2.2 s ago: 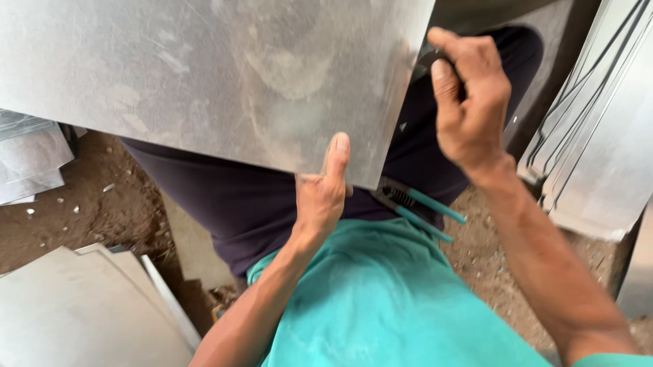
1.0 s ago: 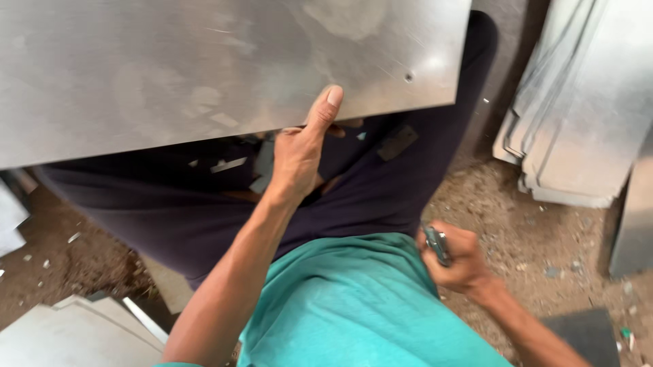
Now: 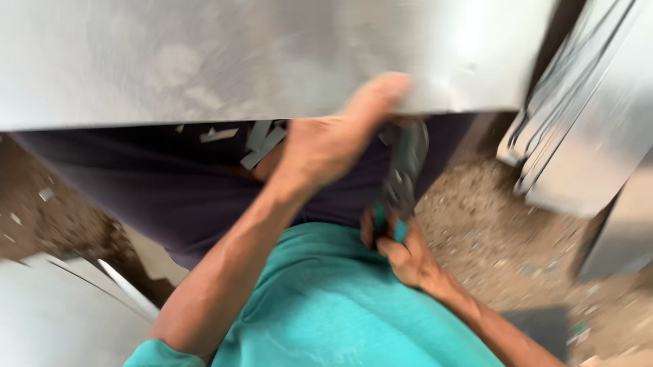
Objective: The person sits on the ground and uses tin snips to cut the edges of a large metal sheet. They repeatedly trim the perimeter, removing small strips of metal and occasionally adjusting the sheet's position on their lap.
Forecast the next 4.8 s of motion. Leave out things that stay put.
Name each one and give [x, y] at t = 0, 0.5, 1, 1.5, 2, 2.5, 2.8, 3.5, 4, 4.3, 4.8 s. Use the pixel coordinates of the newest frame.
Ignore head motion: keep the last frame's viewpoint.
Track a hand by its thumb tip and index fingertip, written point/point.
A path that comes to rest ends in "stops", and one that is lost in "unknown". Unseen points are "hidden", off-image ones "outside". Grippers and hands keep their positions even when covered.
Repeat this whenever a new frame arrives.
large metal sheet: [265, 56] [130, 96] [101, 98] [74, 87] [45, 77] [68, 59] [19, 59] outside outside [134, 29] [209, 13]
teal-handled tin snips: [400, 183] [292, 178] [245, 160] [231, 156] [176, 163] [258, 161] [252, 144] [142, 124] [226, 125] [343, 141] [357, 131]
left hand: [394, 94]/[396, 75] [111, 160]/[121, 154] [124, 169]/[139, 169] [117, 174]/[134, 184] [107, 179]/[124, 196] [77, 162]/[79, 154] [90, 142]/[119, 179] outside outside/[23, 144] [280, 77]/[293, 77] [323, 70]/[338, 67]
right hand: [381, 244]/[371, 230] [343, 222]/[319, 204] [292, 197]/[277, 183] [275, 190]/[275, 192] [223, 190]/[219, 183] [298, 194]/[295, 192] [302, 169]/[296, 173] [210, 125]/[202, 122] [290, 164]/[279, 161] [334, 211]/[313, 175] [346, 198]/[326, 162]

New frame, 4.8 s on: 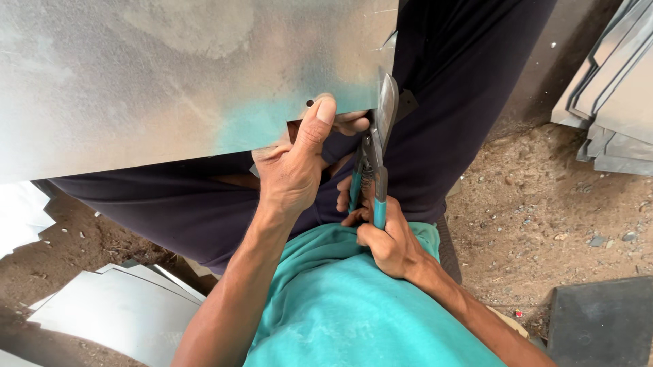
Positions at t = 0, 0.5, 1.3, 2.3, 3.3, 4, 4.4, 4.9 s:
large metal sheet: [199, 76] [201, 75] [156, 88] [182, 93] [185, 96] [184, 100] [189, 101] [151, 117]
teal-handled tin snips: [373, 158] [371, 149] [277, 150] [238, 173] [262, 114] [254, 143] [236, 189] [261, 183]
left hand: [325, 115]/[342, 107] [330, 119]/[345, 111] [121, 209]/[125, 191] [111, 194]/[123, 181] [114, 192]/[122, 180] [125, 196]/[134, 189] [125, 211]/[132, 206] [127, 212]/[120, 196]
right hand: [364, 233]/[341, 193] [353, 218]/[338, 198] [335, 188]/[313, 170] [281, 229]/[266, 210] [309, 122]/[315, 119] [305, 177]/[303, 172] [281, 226]/[265, 212] [313, 220]/[314, 213]

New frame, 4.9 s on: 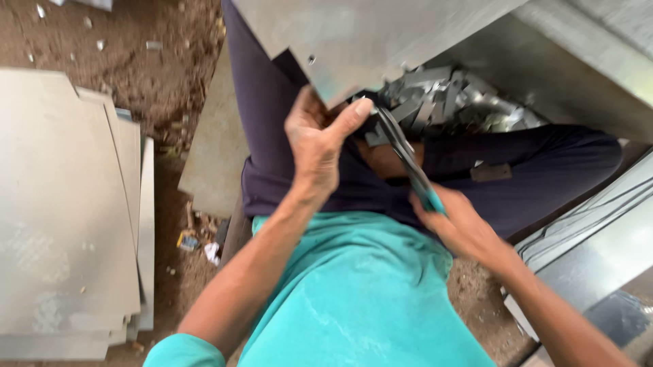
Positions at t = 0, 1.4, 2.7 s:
large metal sheet: [367, 36] outside outside
teal-handled tin snips: [406, 158] [441, 196] [441, 196]
left hand: [365, 105]/[346, 83] outside outside
right hand: [429, 216]/[424, 211] outside outside

